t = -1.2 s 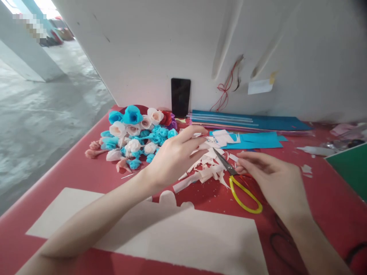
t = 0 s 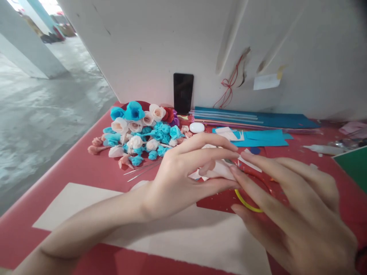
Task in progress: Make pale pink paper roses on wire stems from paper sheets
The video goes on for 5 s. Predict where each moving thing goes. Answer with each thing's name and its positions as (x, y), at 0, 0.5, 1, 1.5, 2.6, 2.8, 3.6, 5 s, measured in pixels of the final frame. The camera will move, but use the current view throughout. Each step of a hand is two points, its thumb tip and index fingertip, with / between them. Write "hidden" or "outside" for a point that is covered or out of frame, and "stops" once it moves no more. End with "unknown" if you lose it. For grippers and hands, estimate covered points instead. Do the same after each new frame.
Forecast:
pale pink paper rose on wire stem: (221, 170) (225, 174) (227, 172) (229, 173) (230, 164) (228, 164) (245, 154) (229, 170)
left hand: (237, 179)/(240, 162) (236, 182)/(243, 166) (243, 189)/(247, 165) (246, 192)/(254, 168) (243, 184)/(245, 182) (242, 182)/(240, 182) (231, 174)/(229, 177) (247, 198)/(248, 191)
right hand: (239, 202)/(234, 173) (254, 195)/(240, 168) (284, 158)/(275, 176) (242, 186)/(235, 155) (243, 184)/(260, 159) (241, 182)/(257, 157) (257, 172)/(279, 145) (242, 179)/(248, 156)

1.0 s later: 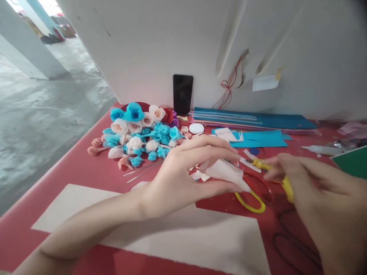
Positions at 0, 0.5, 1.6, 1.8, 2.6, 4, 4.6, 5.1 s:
pale pink paper rose on wire stem: (226, 173) (227, 174) (229, 165) (226, 165) (243, 155) (228, 171) (227, 188) (222, 184)
left hand: (242, 190)/(245, 166) (244, 193)/(252, 169) (242, 185)/(243, 183) (240, 183)/(238, 183) (230, 175)/(228, 178) (246, 199)/(247, 192) (242, 203)/(246, 195) (226, 192)/(241, 193)
right hand: (282, 159)/(274, 177) (240, 187)/(234, 156) (241, 185)/(258, 160) (240, 183)/(256, 158) (255, 173)/(277, 146) (240, 180)/(247, 157) (247, 190)/(238, 163) (252, 173)/(243, 167)

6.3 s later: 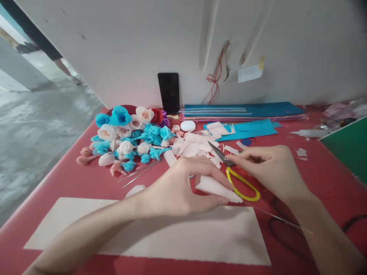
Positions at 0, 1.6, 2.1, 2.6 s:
pale pink paper rose on wire stem: (217, 189) (197, 152) (211, 170) (239, 157)
left hand: (228, 202)/(235, 196) (214, 157)/(204, 152) (222, 179)/(219, 172) (248, 163)/(250, 159)

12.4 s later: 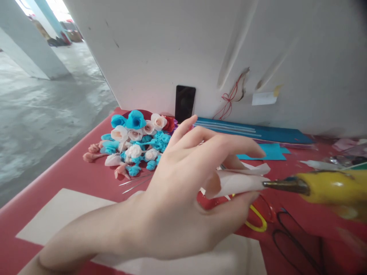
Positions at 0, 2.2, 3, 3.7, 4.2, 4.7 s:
pale pink paper rose on wire stem: (236, 183) (246, 199) (243, 201) (240, 200) (241, 196) (244, 194)
left hand: (242, 191)/(262, 167) (265, 212)/(283, 210) (262, 220)/(274, 191) (270, 218)/(274, 181) (267, 214)/(273, 178) (257, 206)/(274, 185)

